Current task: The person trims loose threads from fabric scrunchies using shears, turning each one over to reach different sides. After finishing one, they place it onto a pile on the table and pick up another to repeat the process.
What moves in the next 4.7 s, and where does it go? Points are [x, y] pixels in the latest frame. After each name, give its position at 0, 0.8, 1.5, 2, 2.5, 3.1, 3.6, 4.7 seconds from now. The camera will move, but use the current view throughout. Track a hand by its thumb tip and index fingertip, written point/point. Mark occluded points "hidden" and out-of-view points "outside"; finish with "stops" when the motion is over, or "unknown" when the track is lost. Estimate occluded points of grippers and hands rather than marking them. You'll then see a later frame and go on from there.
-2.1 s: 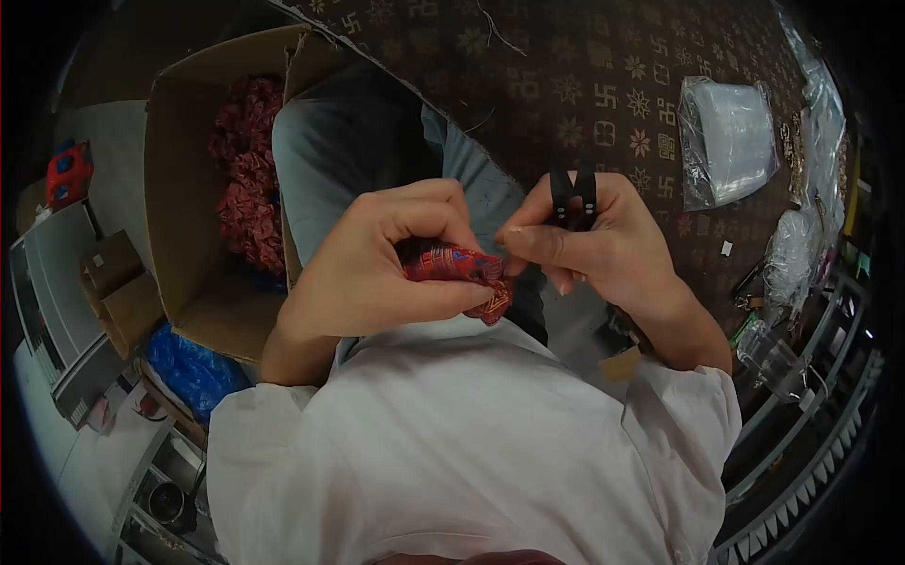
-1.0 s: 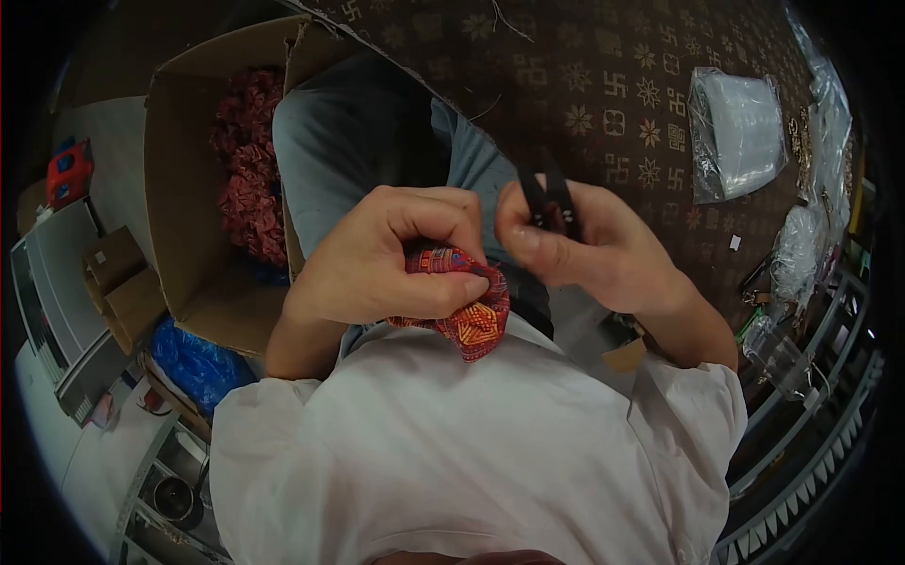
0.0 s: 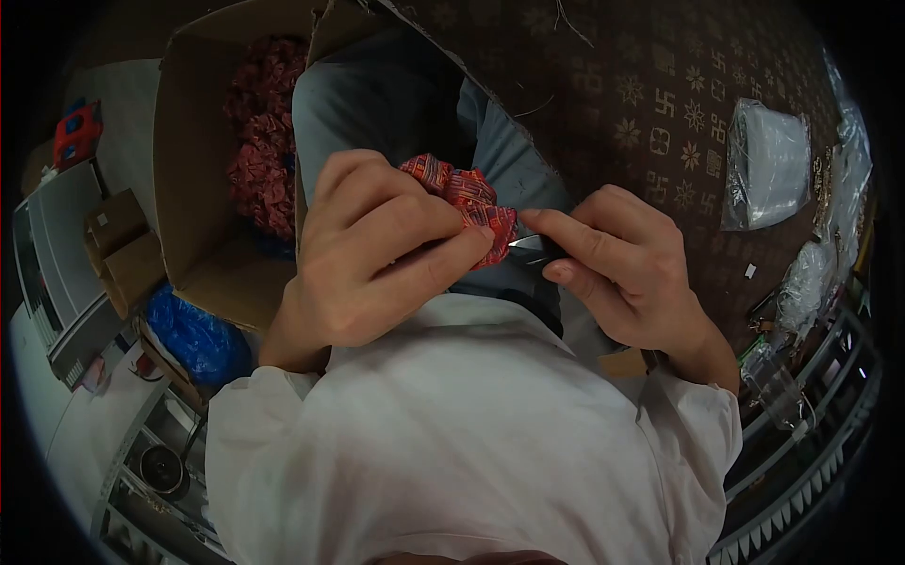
black thread snips: [537, 250] [538, 252] [537, 251] [535, 252] [570, 222] [526, 272] [516, 276] [577, 225]
red patterned scrunchie: [464, 208] [464, 204] [466, 203] [467, 204] [476, 235] [469, 296] [461, 302] [459, 254]
left hand: [459, 262]/[480, 236] [451, 263]/[472, 235] [455, 265]/[475, 232] [458, 267]/[486, 234] [459, 262]/[466, 232] [485, 300]/[480, 276] [488, 311]/[476, 288] [419, 263]/[431, 233]
right hand: [546, 273]/[538, 224] [542, 276]/[539, 230] [543, 274]/[540, 227] [540, 276]/[540, 233] [563, 262]/[560, 215] [531, 295]/[524, 239] [527, 292]/[519, 238] [538, 259]/[534, 219]

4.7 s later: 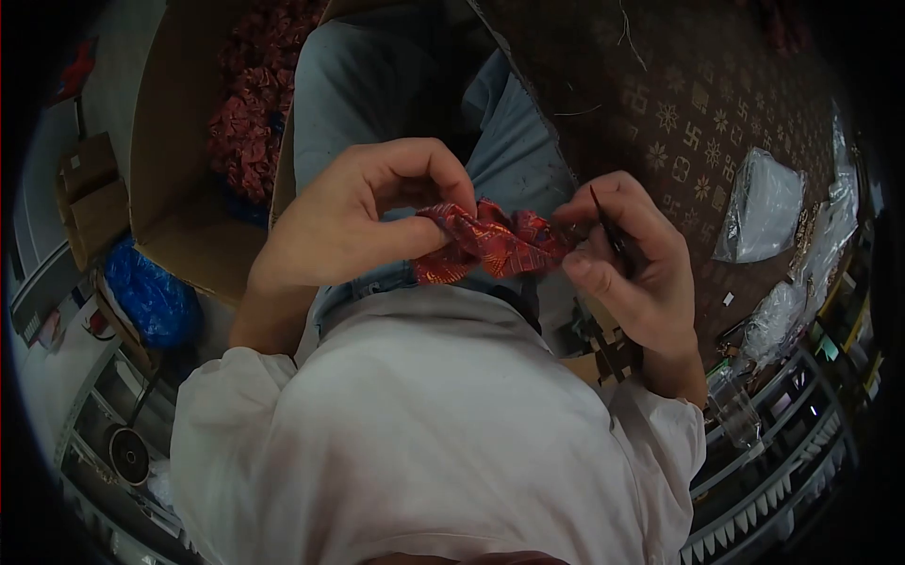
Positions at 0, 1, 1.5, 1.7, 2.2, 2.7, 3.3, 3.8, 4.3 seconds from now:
black thread snips: [611, 233] [550, 263] [541, 266] [536, 266] [538, 268] [579, 265] [592, 272] hidden hidden
red patterned scrunchie: [488, 242] [482, 275] [481, 277] [481, 277] [484, 281] [492, 279] [518, 285] hidden hidden
left hand: [443, 245]/[461, 214] [494, 271]/[503, 246] [489, 273]/[504, 253] [489, 276]/[504, 255] [490, 283]/[510, 261] [501, 273]/[512, 258] [492, 259]/[517, 226] [287, 80]/[249, 9] outside
right hand: [567, 259]/[569, 219] [555, 283]/[553, 220] [551, 290]/[541, 236] [549, 289]/[540, 236] [557, 286]/[547, 242] [544, 284]/[559, 190] [558, 280]/[573, 202] unknown

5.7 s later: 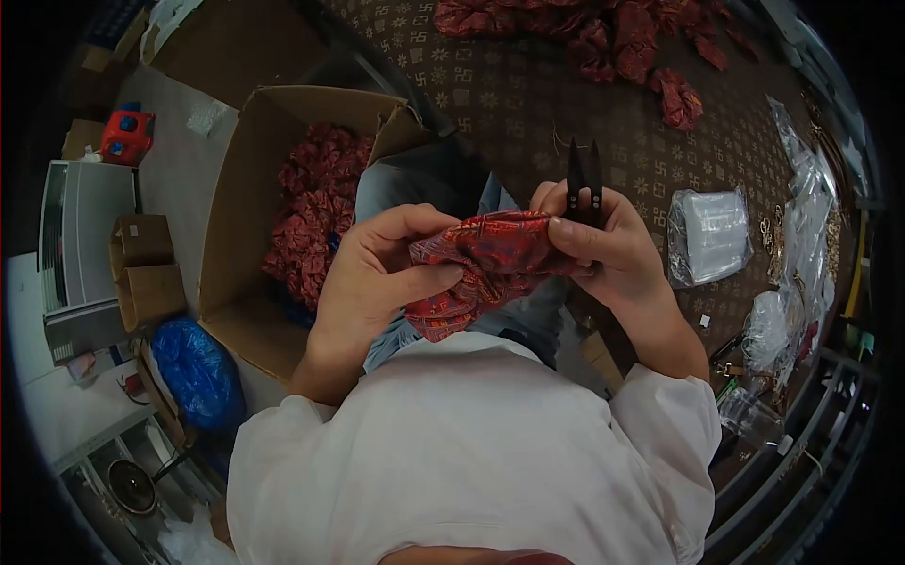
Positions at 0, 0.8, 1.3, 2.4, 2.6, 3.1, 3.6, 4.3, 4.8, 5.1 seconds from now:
black thread snips: [584, 191] [581, 176] [566, 202] [562, 203] [527, 231] [517, 231] [516, 236] [575, 201] [580, 196] [587, 215]
red patterned scrunchie: [484, 264] [494, 196] [502, 216] [491, 246] [479, 248] [486, 255] [493, 261] [505, 255] [501, 230] [499, 204]
left hand: [453, 276]/[462, 223] [473, 227]/[460, 160] [490, 228]/[486, 167] [477, 239]/[483, 216] [476, 238]/[483, 213] [482, 247]/[489, 221] [489, 252]/[494, 225] [471, 244]/[482, 223] [471, 252]/[477, 224] [468, 247]/[468, 237]
right hand: [556, 224]/[548, 222] [552, 196]/[540, 196] [531, 210]/[529, 196] [547, 216]/[555, 164] [533, 250]/[530, 190] [527, 251]/[518, 201] [534, 252]/[525, 208] [544, 261]/[532, 198] [539, 255]/[537, 196] [537, 248]/[553, 210]

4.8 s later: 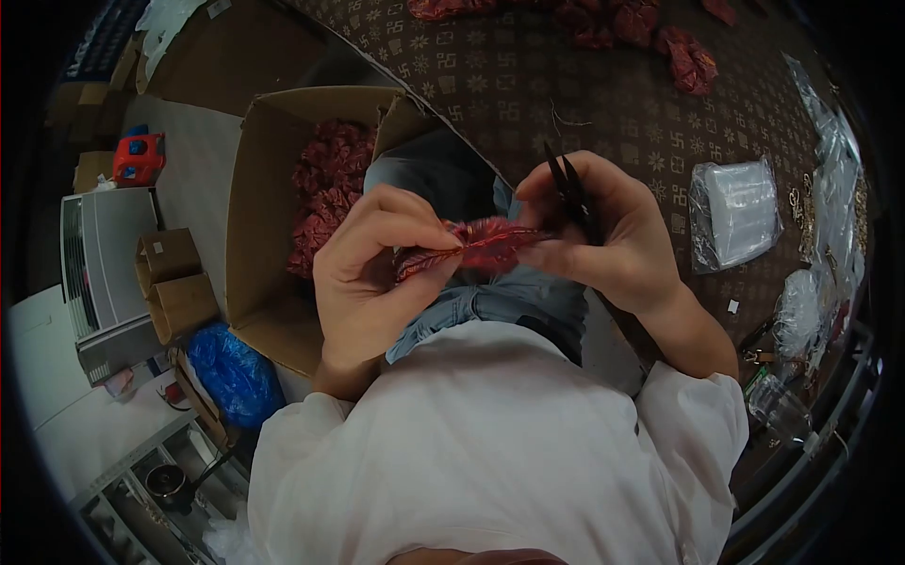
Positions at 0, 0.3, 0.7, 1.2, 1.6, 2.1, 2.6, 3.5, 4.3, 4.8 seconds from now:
black thread snips: [571, 192] [581, 214] [579, 222] [569, 216] [557, 185] [565, 175] [571, 157] [582, 122] [603, 141] [567, 179]
red patterned scrunchie: [474, 247] [472, 217] [470, 217] [488, 254] [473, 246] [494, 252] [494, 236] hidden hidden hidden
red patterned scrunchie: [687, 61] [687, 61] [687, 61] [687, 61] [687, 61] [687, 61] [687, 61] [687, 61] [541, 197] [480, 233]
left hand: [453, 266]/[452, 239] [451, 260]/[440, 257] [449, 263]/[438, 263] [481, 257]/[467, 231] [452, 256]/[440, 233] [481, 272]/[474, 232] [505, 276]/[494, 204] [294, 188]/[265, 166] [459, 215]/[460, 158] [461, 230]/[467, 198]
right hand: [526, 266]/[522, 197] [528, 254]/[539, 213] [534, 248]/[540, 220] [520, 246]/[525, 215] [531, 216]/[527, 192] [528, 212]/[526, 190] [541, 184]/[535, 169] [555, 135]/[550, 124] [600, 174]/[573, 147] [526, 216]/[517, 174]

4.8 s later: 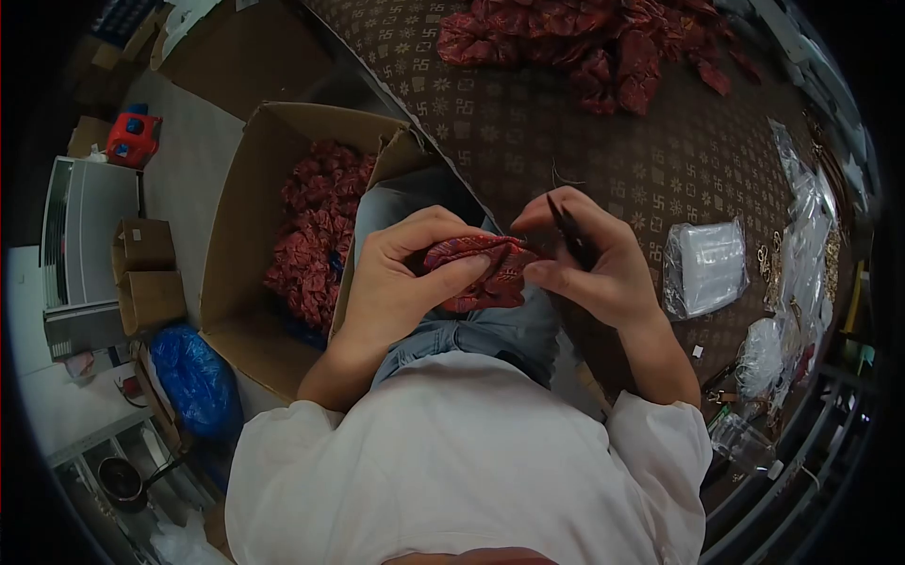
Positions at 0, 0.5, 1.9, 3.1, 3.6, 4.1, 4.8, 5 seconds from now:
black thread snips: [571, 233] [579, 221] [574, 199] [601, 216] [591, 218] [534, 228] [528, 266] [554, 236]
red patterned scrunchie: [478, 271] [476, 267] [489, 236] [464, 261] [461, 255] [473, 273] [474, 267] [481, 282]
left hand: [475, 267]/[484, 240] [446, 253]/[454, 221] [449, 253]/[431, 195] [327, 254]/[345, 229] [318, 252]/[335, 230] [408, 235]/[420, 238] [452, 219]/[472, 232] [445, 225]/[469, 246]
right hand: [534, 261]/[530, 224] [553, 262]/[532, 232] [559, 210]/[544, 200] [596, 242]/[573, 242] [581, 238]/[557, 241] [531, 243]/[521, 242] [485, 276]/[501, 248] [514, 255]/[513, 250]

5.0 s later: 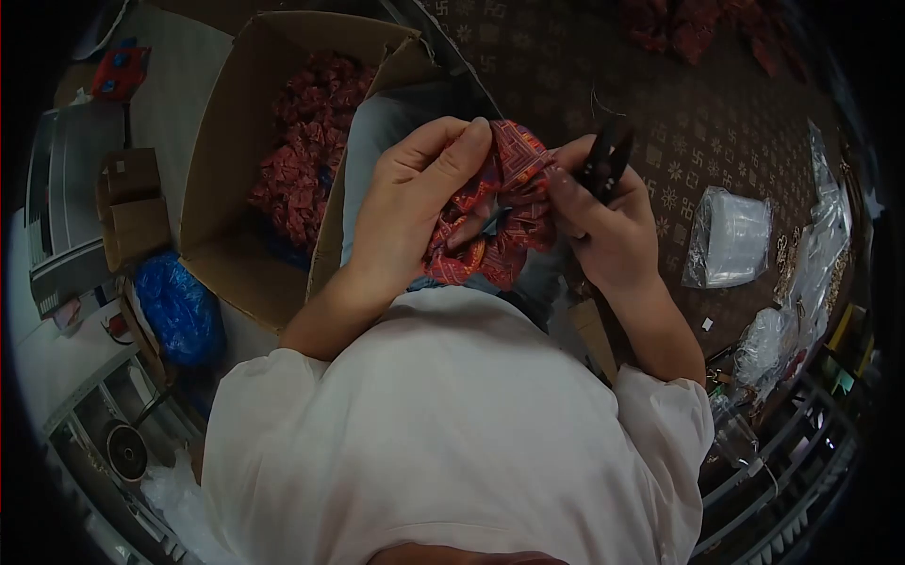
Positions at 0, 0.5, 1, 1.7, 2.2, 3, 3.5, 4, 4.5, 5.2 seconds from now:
black thread snips: [605, 164] [584, 158] [593, 179] [614, 184] [590, 216] [615, 165] [640, 162] [625, 166] [625, 187] [605, 204]
red patterned scrunchie: [495, 206] [469, 236] [475, 234] [485, 214] [483, 211] [490, 179] [486, 181] [479, 207] [498, 169] [489, 228]
left hand: [469, 127]/[497, 158] [437, 130]/[462, 178] [455, 171]/[470, 193] [473, 236]/[472, 183] [479, 231]/[480, 213] [478, 230]/[481, 179] [437, 202]/[450, 163] [468, 220]/[466, 153] [457, 172]/[437, 134] [481, 211]/[500, 200]
right hand: [552, 179]/[550, 173] [568, 175]/[539, 181] [564, 194]/[551, 208] [550, 207]/[556, 194] [524, 227]/[529, 200] [556, 187]/[562, 162] [571, 185]/[573, 164] [568, 196]/[566, 183] [547, 196]/[556, 185] [543, 200]/[540, 169]

